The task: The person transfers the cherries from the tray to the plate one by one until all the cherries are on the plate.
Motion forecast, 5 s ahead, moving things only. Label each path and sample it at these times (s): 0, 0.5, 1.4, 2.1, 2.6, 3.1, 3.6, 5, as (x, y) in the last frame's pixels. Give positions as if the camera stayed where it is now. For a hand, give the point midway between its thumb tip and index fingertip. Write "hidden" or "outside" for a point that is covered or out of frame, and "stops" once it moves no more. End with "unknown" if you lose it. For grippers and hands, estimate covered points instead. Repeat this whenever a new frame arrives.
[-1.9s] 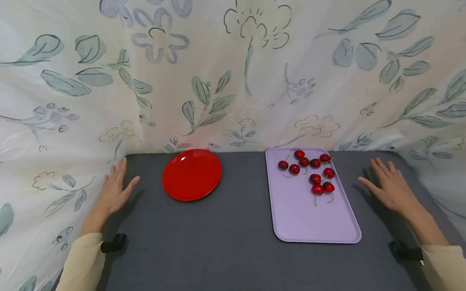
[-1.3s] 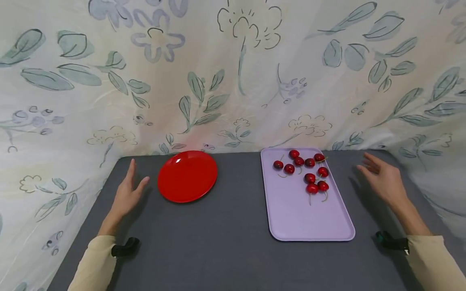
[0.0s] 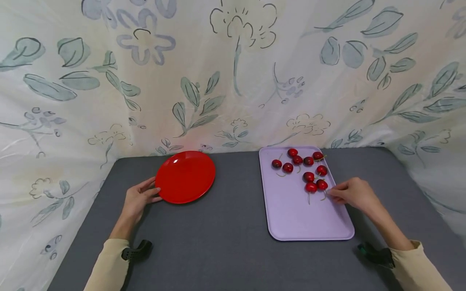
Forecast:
red cherry: (322, 185) (323, 186) (297, 164) (260, 155) (227, 153) (204, 155) (186, 162) (179, 164)
right hand: (332, 195) (329, 198) (302, 173) (266, 163) (232, 160) (208, 162) (190, 167) (193, 160)

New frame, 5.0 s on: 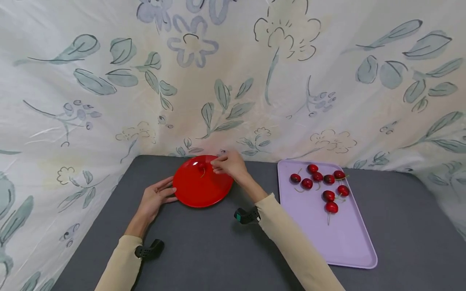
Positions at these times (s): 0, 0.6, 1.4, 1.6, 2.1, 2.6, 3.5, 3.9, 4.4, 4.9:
dark red cherry: (328, 196) (328, 196) (328, 196) (328, 196) (328, 196) (328, 196) (332, 195) (326, 189) (316, 181) (297, 176)
right hand: (213, 162) (250, 155) (322, 167) (337, 173) (343, 195) (342, 200) (345, 197) (339, 191) (330, 184) (310, 181)

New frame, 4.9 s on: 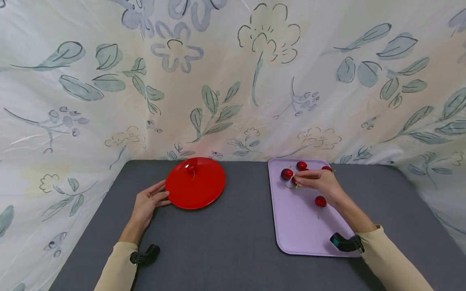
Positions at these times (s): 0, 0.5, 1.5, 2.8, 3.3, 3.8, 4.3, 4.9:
dark red cherry: (287, 174) (264, 173) (219, 170) (200, 166) (199, 166) (202, 165) (206, 167) (206, 167)
right hand: (299, 178) (276, 175) (228, 173) (208, 169) (206, 170) (205, 170) (209, 168) (237, 152)

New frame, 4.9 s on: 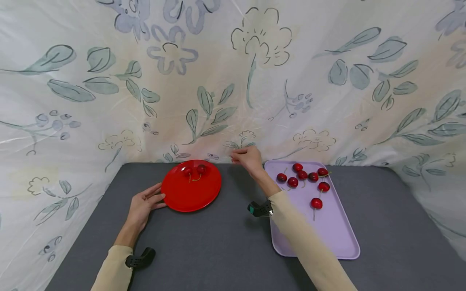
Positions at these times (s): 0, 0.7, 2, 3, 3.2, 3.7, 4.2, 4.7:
red cherry: (323, 187) (323, 187) (323, 187) (322, 185) (321, 183) (308, 168) (280, 159) (260, 159)
right hand: (232, 154) (281, 157) (327, 199) (332, 195) (331, 193) (313, 178) (285, 169) (265, 169)

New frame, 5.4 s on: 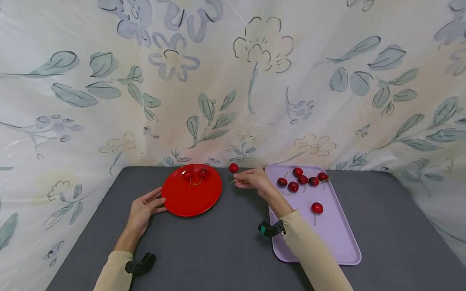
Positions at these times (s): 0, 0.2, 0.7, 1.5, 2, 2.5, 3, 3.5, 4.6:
red cherry: (234, 168) (227, 170) (212, 173) (203, 173) stops
right hand: (236, 177) (229, 178) (213, 180) (206, 181) (205, 180) (218, 176) (240, 169) (274, 171) (321, 215)

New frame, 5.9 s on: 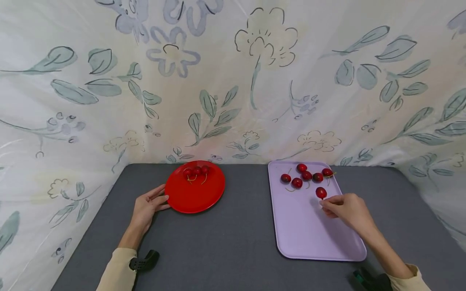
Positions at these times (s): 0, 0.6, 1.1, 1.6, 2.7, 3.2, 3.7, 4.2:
red cherry: (321, 192) (302, 181) (276, 174) (258, 171) (217, 170) (213, 170) stops
right hand: (325, 207) (305, 193) (278, 185) (260, 181) (217, 180) (214, 179) (211, 179) (215, 178)

